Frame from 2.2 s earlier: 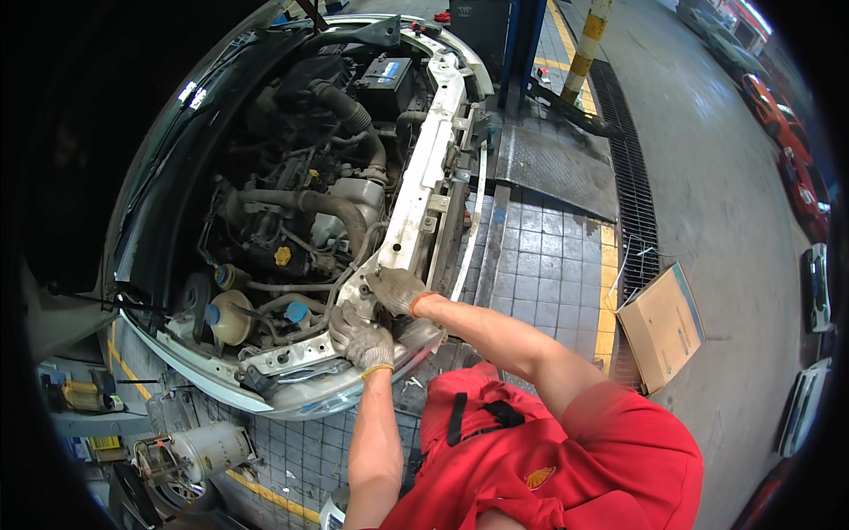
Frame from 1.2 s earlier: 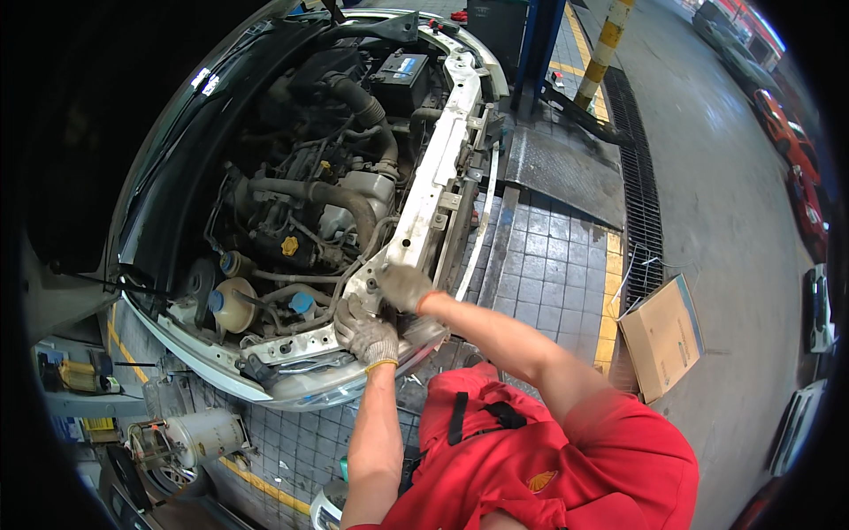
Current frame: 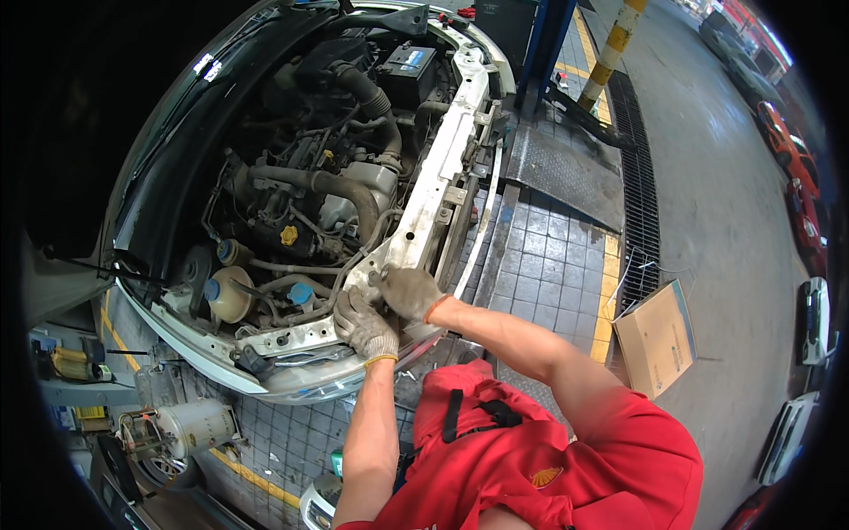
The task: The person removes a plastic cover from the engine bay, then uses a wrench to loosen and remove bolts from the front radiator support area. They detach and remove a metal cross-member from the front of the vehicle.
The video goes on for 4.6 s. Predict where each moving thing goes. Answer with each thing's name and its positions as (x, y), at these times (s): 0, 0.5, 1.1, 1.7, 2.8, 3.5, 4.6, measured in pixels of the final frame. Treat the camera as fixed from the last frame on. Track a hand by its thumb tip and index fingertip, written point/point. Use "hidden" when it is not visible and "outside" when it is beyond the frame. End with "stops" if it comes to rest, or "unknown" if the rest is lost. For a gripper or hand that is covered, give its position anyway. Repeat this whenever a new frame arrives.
small metal wrench: (379, 299) (379, 300) (375, 316) (374, 311) (368, 320) (370, 313) (374, 296)
right hand: (373, 282)/(389, 281) (373, 283)/(389, 281) (380, 317)/(378, 305) (377, 308)/(380, 298) (383, 322)/(372, 304) (373, 315)/(378, 303) (384, 296)/(380, 288)

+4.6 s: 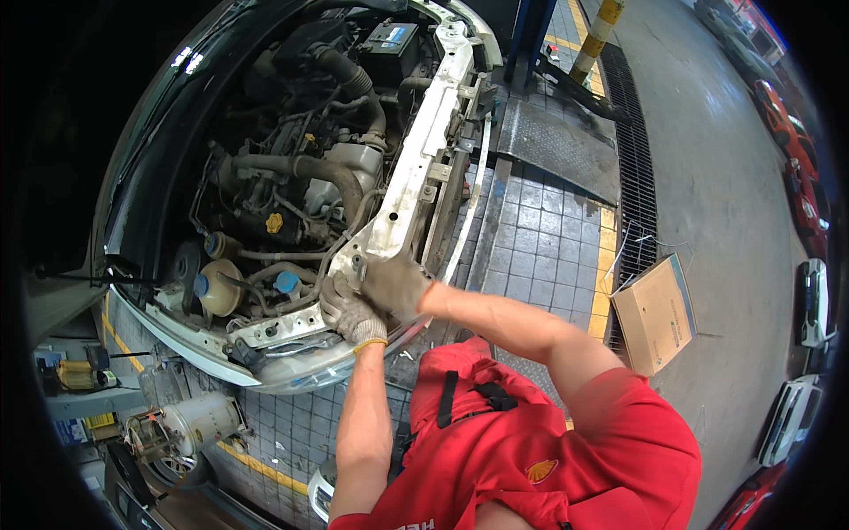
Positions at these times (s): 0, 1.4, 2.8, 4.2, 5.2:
small metal wrench: (361, 280) (354, 300) (357, 300) (361, 281) (358, 302)
right hand: (371, 279)/(367, 271) (357, 301)/(363, 286) (362, 304)/(370, 293) (366, 276)/(369, 271) (366, 299)/(369, 288)

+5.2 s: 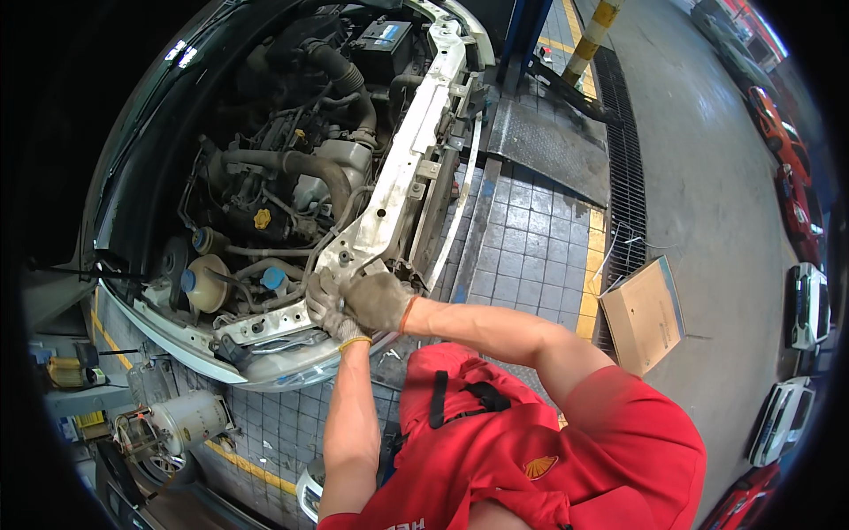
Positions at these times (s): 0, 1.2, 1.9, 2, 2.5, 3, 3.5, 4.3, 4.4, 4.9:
small metal wrench: (345, 299) (345, 301) (345, 306) (348, 296) (350, 299) (356, 287) (365, 268) (359, 291) (359, 292) (357, 300)
right hand: (353, 296)/(356, 285) (347, 299)/(354, 286) (347, 303)/(358, 291) (350, 294)/(363, 288) (348, 301)/(356, 290) (350, 272)/(364, 275) (359, 262)/(374, 266) (353, 291)/(365, 282) stops

